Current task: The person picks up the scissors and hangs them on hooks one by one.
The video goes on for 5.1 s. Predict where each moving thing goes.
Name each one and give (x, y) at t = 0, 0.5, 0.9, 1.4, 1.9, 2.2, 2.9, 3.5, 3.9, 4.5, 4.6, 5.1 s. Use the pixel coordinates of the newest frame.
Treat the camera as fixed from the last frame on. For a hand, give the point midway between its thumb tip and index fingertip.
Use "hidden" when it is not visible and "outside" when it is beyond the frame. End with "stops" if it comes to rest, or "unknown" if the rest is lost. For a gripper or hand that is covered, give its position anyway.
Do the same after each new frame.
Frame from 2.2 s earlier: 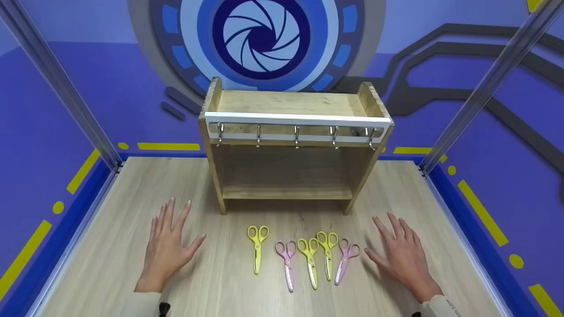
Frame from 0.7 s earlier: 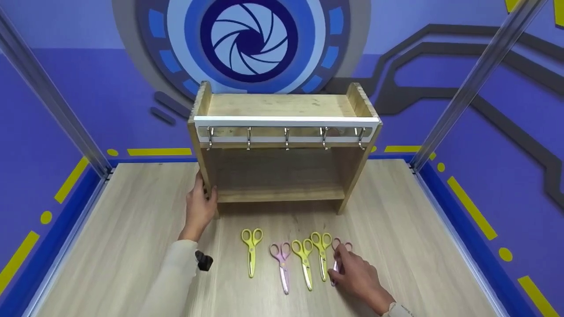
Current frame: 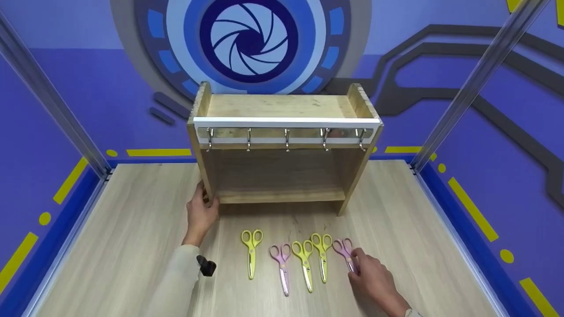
pink scissors: (346, 254) (348, 253) (349, 253) (360, 219) (365, 176) (362, 164) (360, 164) (356, 163) stops
right hand: (354, 267) (357, 270) (361, 265) (371, 227) (374, 187) (371, 176) (367, 177) (358, 176) (355, 176) (355, 177) (355, 177) (357, 189)

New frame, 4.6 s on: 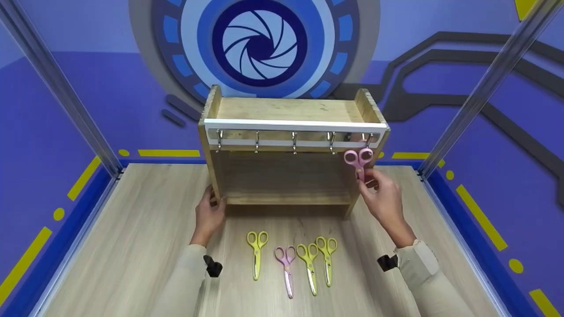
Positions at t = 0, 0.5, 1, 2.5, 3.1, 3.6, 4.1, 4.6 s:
yellow scissors: (328, 258) (328, 258) (328, 258) (327, 257) (332, 255) (337, 252) stops
right hand: (362, 181) (363, 193) (346, 225) (326, 260) (336, 262) (348, 261) stops

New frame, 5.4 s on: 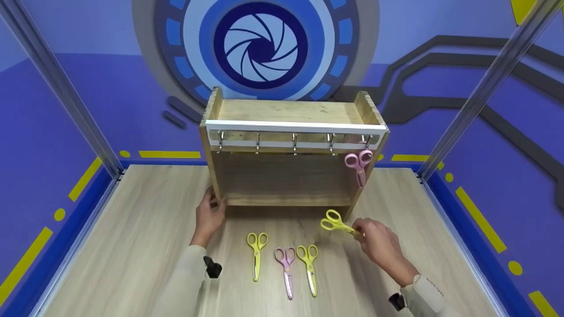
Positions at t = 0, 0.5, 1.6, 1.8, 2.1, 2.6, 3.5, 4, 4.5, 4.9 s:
yellow scissors: (341, 226) (342, 192) (334, 171) (332, 171) (330, 170) (327, 168) stops
right hand: (356, 238) (356, 205) (344, 189) (342, 189) (337, 189) (330, 185) (329, 186) (327, 214) (313, 254) (311, 267)

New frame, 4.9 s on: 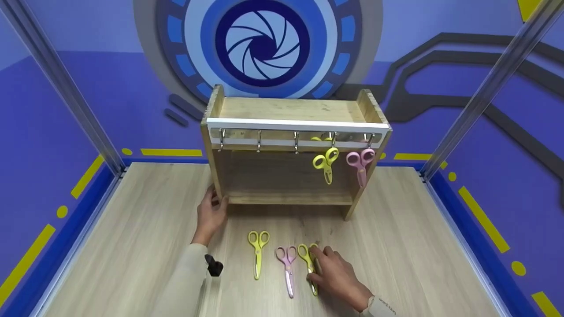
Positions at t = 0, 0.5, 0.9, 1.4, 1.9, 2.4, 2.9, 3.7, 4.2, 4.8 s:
yellow scissors: (310, 265) (311, 265) (316, 260) (320, 258) (321, 255) (321, 255) (323, 224) (305, 175) (299, 171) (297, 169)
right hand: (312, 266) (312, 269) (322, 267) (331, 266) (333, 264) (333, 265) (337, 234) (316, 188) (309, 186) (305, 187)

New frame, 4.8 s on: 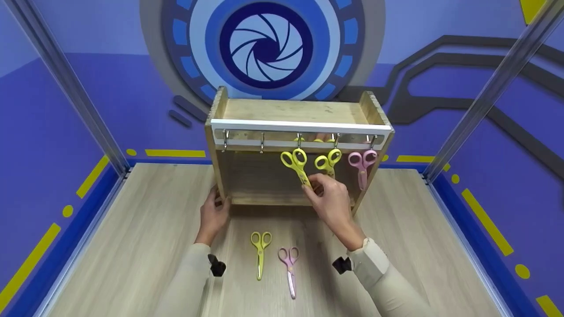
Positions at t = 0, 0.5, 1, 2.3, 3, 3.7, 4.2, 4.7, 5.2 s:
pink scissors: (290, 269) (290, 269) (290, 269) (290, 269) (289, 268) (289, 268) (296, 263) (299, 261) (300, 259)
right hand: (308, 188) (303, 187) (300, 187) (300, 227) (289, 270) (291, 274) (302, 269) (311, 267) (310, 267)

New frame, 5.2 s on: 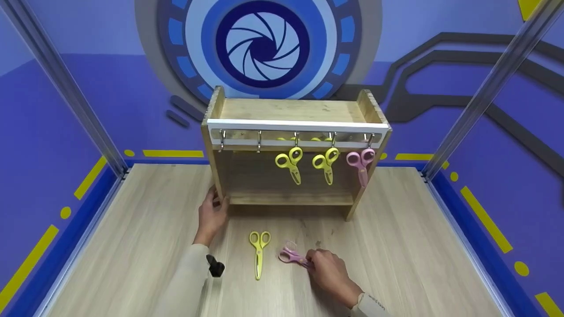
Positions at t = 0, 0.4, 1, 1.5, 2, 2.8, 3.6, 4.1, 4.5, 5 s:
pink scissors: (299, 259) (299, 259) (288, 215) (266, 180) (262, 168) stops
right hand: (309, 267) (309, 266) (300, 223) (279, 192) (272, 185) (271, 187) (268, 186) (267, 187) (271, 191) (266, 226)

